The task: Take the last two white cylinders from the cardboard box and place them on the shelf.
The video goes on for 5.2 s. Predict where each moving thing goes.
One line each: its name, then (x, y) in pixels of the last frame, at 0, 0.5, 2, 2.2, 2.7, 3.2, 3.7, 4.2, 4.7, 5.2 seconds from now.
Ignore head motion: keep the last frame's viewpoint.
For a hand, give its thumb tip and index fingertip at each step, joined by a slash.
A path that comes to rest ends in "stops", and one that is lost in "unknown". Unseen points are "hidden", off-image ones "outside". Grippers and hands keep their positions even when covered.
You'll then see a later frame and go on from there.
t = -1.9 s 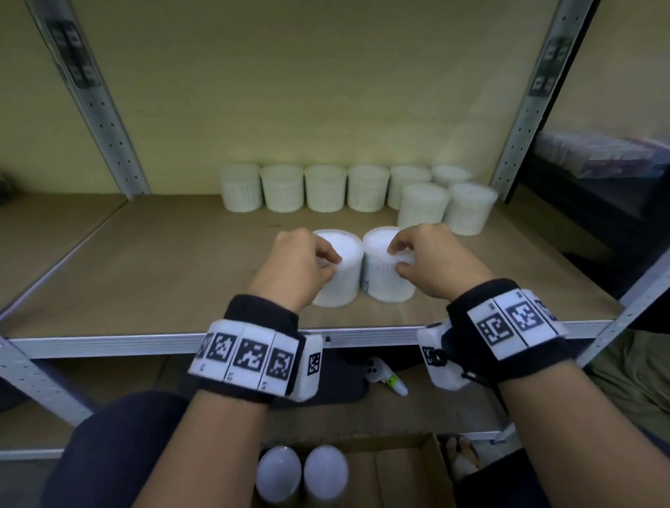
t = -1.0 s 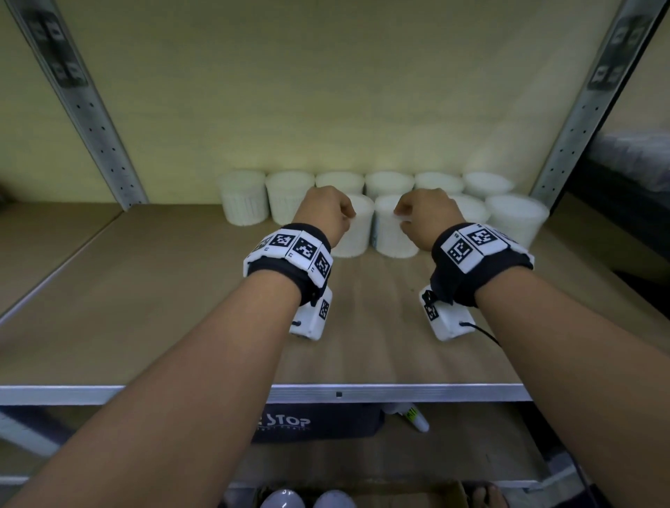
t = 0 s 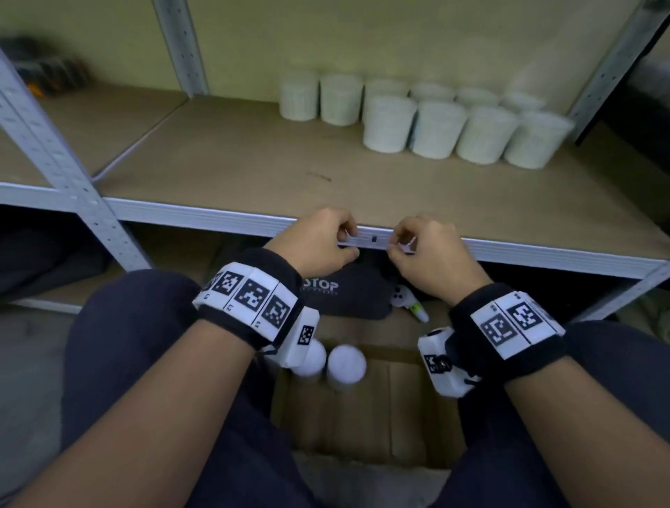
white cylindrical tub: (309, 360) (309, 360) (317, 354) (324, 336) (330, 291) (351, 198) (353, 187) (350, 183) (311, 153) (294, 126)
white cylindrical tub: (345, 367) (345, 367) (352, 361) (361, 342) (385, 290) (416, 198) (410, 197) (404, 195) (361, 162) (338, 133)
left hand: (358, 248)/(356, 234) (331, 342)/(335, 325) (312, 371)/(319, 333) (323, 358)/(326, 313) (338, 308)/(344, 250) (366, 201)/(362, 164) (363, 188)/(356, 157) (343, 176)/(353, 168) (301, 145)/(310, 139) (281, 115)/(292, 115)
right hand: (392, 245)/(391, 245) (360, 338)/(361, 328) (349, 377)/(346, 342) (357, 359)/(354, 320) (374, 304)/(366, 246) (403, 197)/(411, 164) (404, 194)/(409, 162) (421, 193)/(409, 177) (371, 155)/(362, 142) (345, 123)/(340, 113)

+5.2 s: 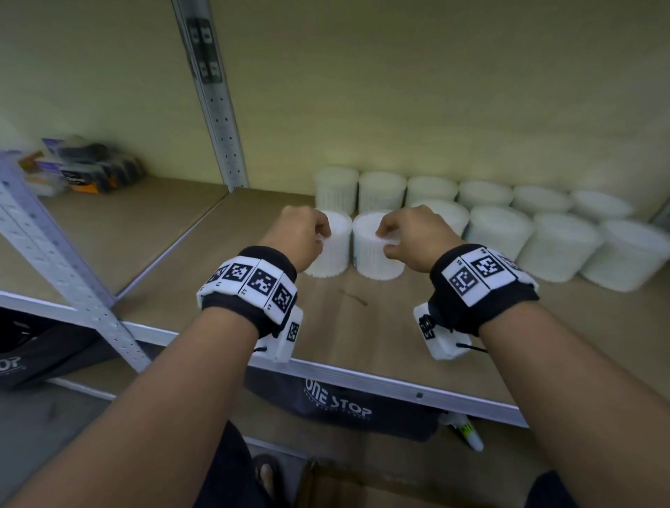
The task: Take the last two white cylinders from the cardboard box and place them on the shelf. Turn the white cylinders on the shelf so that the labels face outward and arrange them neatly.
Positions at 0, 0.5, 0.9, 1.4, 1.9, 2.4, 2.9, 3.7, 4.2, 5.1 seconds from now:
white cylindrical tub: (329, 244) (332, 219) (333, 216) stops
white cylindrical tub: (377, 246) (373, 226) stops
left hand: (315, 236)/(326, 232) (321, 212)/(329, 209) (321, 209)/(330, 205) (353, 212)/(349, 190) (507, 194)/(495, 174) (595, 230)/(569, 213) (591, 232)/(566, 214) stops
right hand: (386, 245)/(380, 229) (385, 221)/(377, 210) (386, 220)/(377, 208) (407, 209)/(404, 192) (564, 201)/(564, 189) (625, 228)/(637, 226) (621, 231)/(635, 226) (623, 222)/(646, 220) (625, 234)/(636, 222) (634, 236)/(630, 220)

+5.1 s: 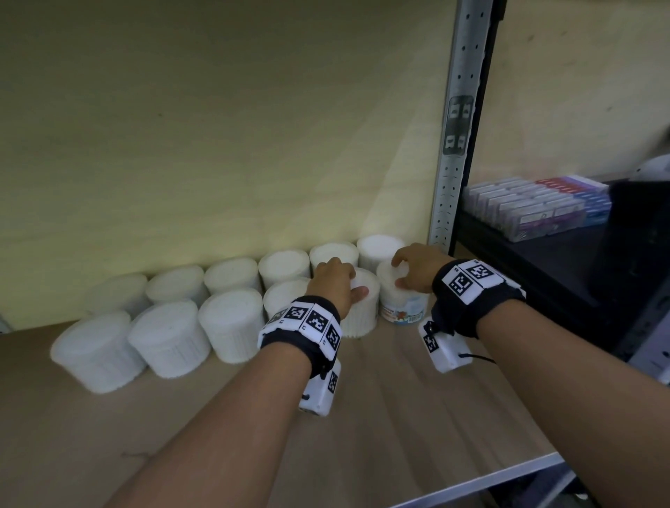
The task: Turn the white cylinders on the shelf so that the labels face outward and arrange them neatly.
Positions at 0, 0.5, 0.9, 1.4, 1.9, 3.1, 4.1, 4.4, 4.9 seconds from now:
right hand: (398, 278)/(397, 261) (384, 277)/(412, 261) (403, 276)/(401, 256) (383, 277)/(405, 261) (391, 281)/(396, 256) (391, 278)/(400, 260) stops

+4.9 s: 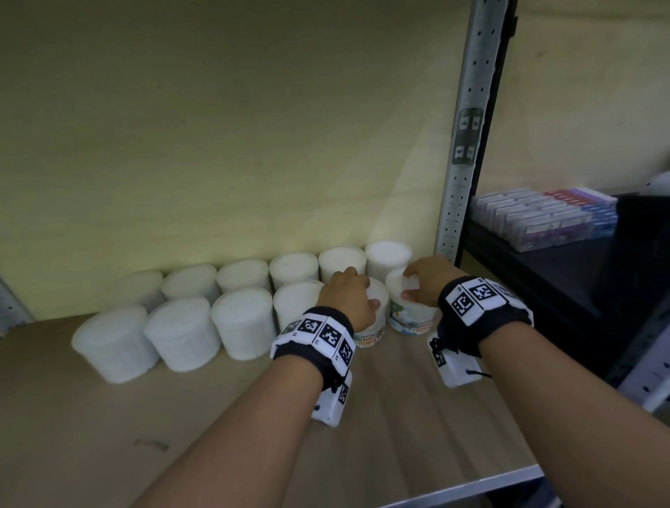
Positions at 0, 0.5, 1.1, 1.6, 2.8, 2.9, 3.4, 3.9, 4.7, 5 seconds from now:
white cylindrical tub: (367, 314) (386, 369) (413, 422) (395, 429) stops
white cylindrical tub: (411, 303) (441, 357) (479, 415) (480, 418) hidden hidden hidden hidden hidden hidden
left hand: (376, 298)/(366, 280) (400, 354)/(387, 328) (431, 411)/(413, 377) (372, 361)/(357, 333) (256, 308)/(245, 290) stops
right hand: (400, 288)/(409, 268) (428, 339)/(434, 307) (464, 393)/(469, 353) (430, 360)/(438, 322) (285, 307)/(308, 285) (287, 307)/(308, 282) (287, 296)/(305, 277) (287, 309)/(304, 283) (285, 306)/(306, 281) (302, 309)/(294, 280)

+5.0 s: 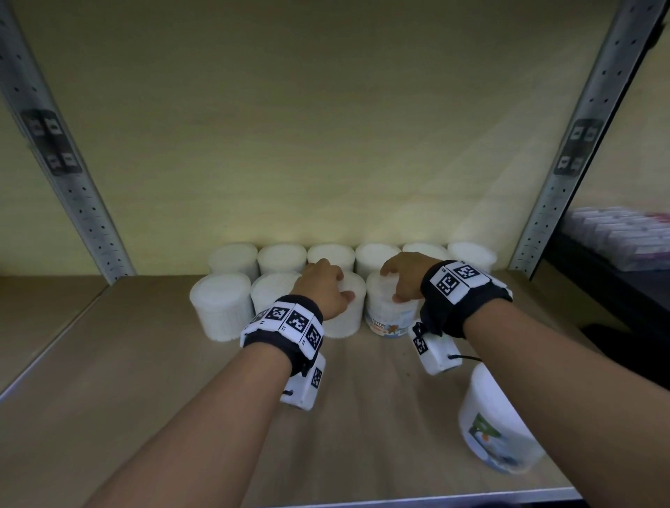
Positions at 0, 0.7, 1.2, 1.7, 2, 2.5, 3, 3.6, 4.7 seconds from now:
right hand: (396, 297)/(385, 269) (379, 293)/(395, 270) (394, 296)/(380, 267) stops

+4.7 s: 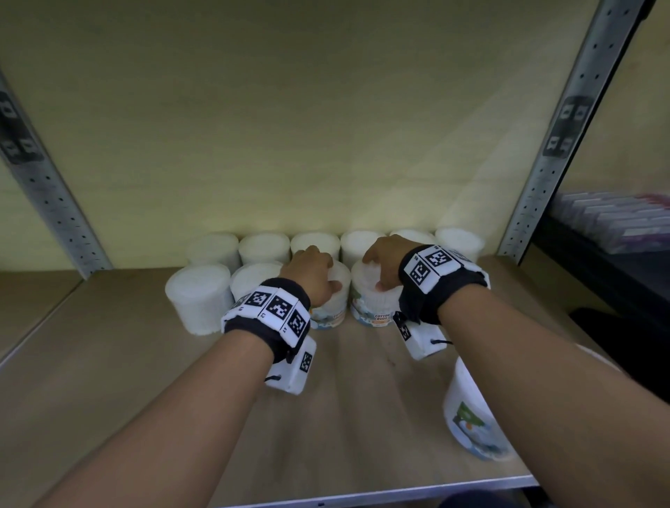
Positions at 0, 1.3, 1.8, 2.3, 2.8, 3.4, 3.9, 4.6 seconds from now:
white cylindrical tub: (328, 297) (325, 300) (319, 341) (318, 402) (333, 423) (331, 416) stops
white cylindrical tub: (375, 294) (373, 297) (379, 335) (394, 400) (414, 423) stops
white cylindrical tub: (251, 282) (251, 282) (251, 282) (251, 282) (251, 282) (251, 282) (251, 282) (258, 300)
left hand: (340, 281)/(329, 259) (336, 285)/(327, 259) (335, 324)/(323, 291) (340, 390)/(327, 345) (358, 412)/(347, 365) (303, 353)/(301, 314) (216, 285)/(214, 266) (213, 282)/(204, 264)
right hand: (377, 286)/(366, 255) (372, 284)/(373, 260) (381, 330)/(368, 288) (396, 394)/(379, 338) (421, 424)/(396, 363) (356, 346)/(353, 316) (268, 279)/(280, 271) (242, 293)/(262, 266)

